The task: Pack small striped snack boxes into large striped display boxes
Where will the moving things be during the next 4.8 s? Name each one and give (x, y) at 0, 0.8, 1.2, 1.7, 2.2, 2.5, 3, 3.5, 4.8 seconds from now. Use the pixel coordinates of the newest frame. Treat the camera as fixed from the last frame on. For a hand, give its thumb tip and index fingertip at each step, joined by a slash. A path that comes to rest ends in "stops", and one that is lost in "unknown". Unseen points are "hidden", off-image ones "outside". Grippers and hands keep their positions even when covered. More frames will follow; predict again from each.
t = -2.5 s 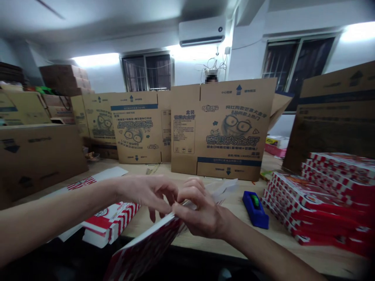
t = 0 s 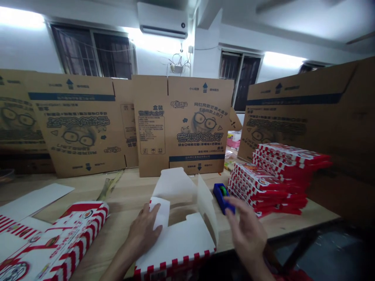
large red-and-white striped display box: (177, 230) (186, 230) (177, 235) (178, 233) (177, 245) (175, 247) (176, 250) (197, 190) (178, 177)
left hand: (157, 225)/(159, 206) (162, 234)/(166, 210) (161, 227)/(162, 207) (164, 226)/(161, 206) (162, 226)/(161, 208) (156, 224)/(155, 210) (154, 223)/(154, 214) (142, 162)/(153, 135) (181, 200)/(178, 204)
right hand: (224, 211)/(226, 199) (204, 165)/(195, 174) (181, 207)/(185, 177) (186, 227)/(192, 184) (179, 191)/(174, 191) (181, 237)/(170, 204) (194, 204)/(194, 195) (250, 146)/(237, 155) unknown

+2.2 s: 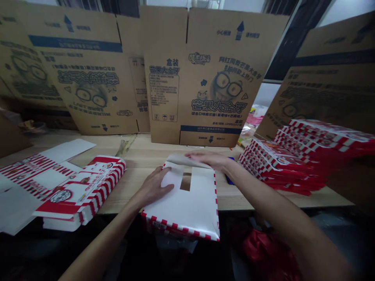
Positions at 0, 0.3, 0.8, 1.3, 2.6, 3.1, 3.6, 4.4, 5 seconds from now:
large red-and-white striped display box: (185, 199) (183, 200) (183, 202) (217, 154) (189, 145) stops
stack of small striped snack boxes: (271, 159) (271, 159) (271, 159) hidden hidden hidden (274, 166) (187, 186) (182, 188)
left hand: (172, 183)/(171, 170) (166, 181)/(166, 170) (165, 180)/(165, 173) (157, 102)/(171, 74) (190, 166)/(187, 169) (188, 165)/(185, 169) (196, 170)/(192, 154) (172, 205)/(167, 175) (171, 199)/(163, 175)
right hand: (191, 156)/(185, 157) (188, 194)/(180, 167) (204, 170)/(204, 163) (319, 100)/(284, 117) unknown

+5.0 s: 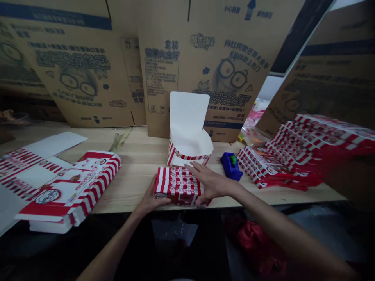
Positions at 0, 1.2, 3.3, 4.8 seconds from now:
large red-and-white striped display box: (189, 143) (191, 149) (187, 153) (190, 150)
stack of small striped snack boxes: (182, 186) (194, 141) (193, 160) (190, 157)
stack of small striped snack boxes: (261, 167) (261, 167) (263, 164) (242, 205)
left hand: (171, 198)/(162, 172) (170, 148)/(172, 141) (191, 164)/(192, 149) (216, 201)/(211, 175)
right hand: (199, 206)/(188, 166) (204, 147)/(198, 132) (275, 168)/(269, 170) unknown

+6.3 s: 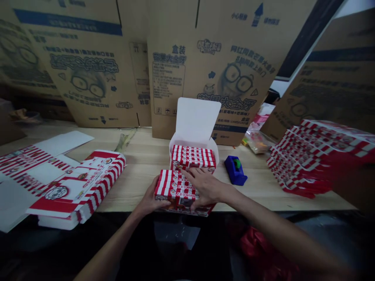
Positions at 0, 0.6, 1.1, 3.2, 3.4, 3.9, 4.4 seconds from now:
large red-and-white striped display box: (194, 152) (194, 152) (193, 158) (199, 160) (200, 161) (200, 161) (196, 160)
stack of small striped snack boxes: (193, 158) (193, 158) (195, 159) (196, 165) stops
stack of small striped snack boxes: (183, 190) (181, 189) (234, 121) hidden (195, 137) (198, 137) (193, 144)
left hand: (171, 202)/(164, 174) (169, 204)/(161, 174) (202, 152)/(197, 149) (205, 166)/(193, 158) stops
right hand: (193, 212)/(183, 171) (193, 204)/(181, 174) (248, 143)/(254, 102) unknown

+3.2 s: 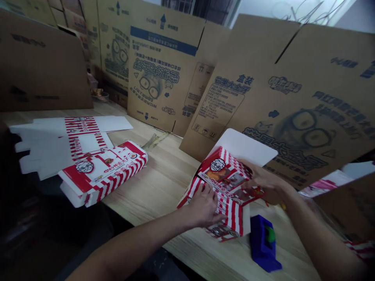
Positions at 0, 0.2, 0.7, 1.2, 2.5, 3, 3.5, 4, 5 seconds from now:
large red-and-white striped display box: (221, 205) (222, 207) (222, 207) (217, 202) (200, 207) (202, 205) (200, 210) (199, 209) (201, 213)
stack of small striped snack boxes: (216, 209) (216, 211) (216, 209) (214, 210) (201, 219) (201, 219) hidden hidden hidden
stack of small striped snack boxes: hidden (229, 176) (232, 179) (222, 181) (208, 192) (208, 192) hidden hidden hidden

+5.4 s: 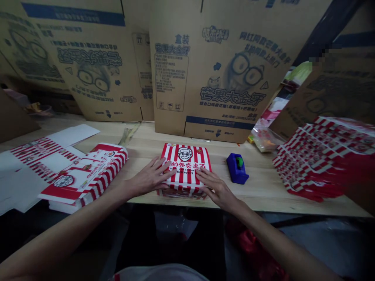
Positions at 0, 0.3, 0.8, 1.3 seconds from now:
large red-and-white striped display box: (185, 169) (185, 169) (184, 167) (182, 158)
left hand: (167, 185)/(176, 172) (165, 182)/(176, 172) (177, 181)/(183, 175) (175, 171)/(184, 164)
right hand: (202, 186)/(195, 174) (202, 188)/(195, 176) (201, 183)/(194, 176) (203, 172)/(198, 167)

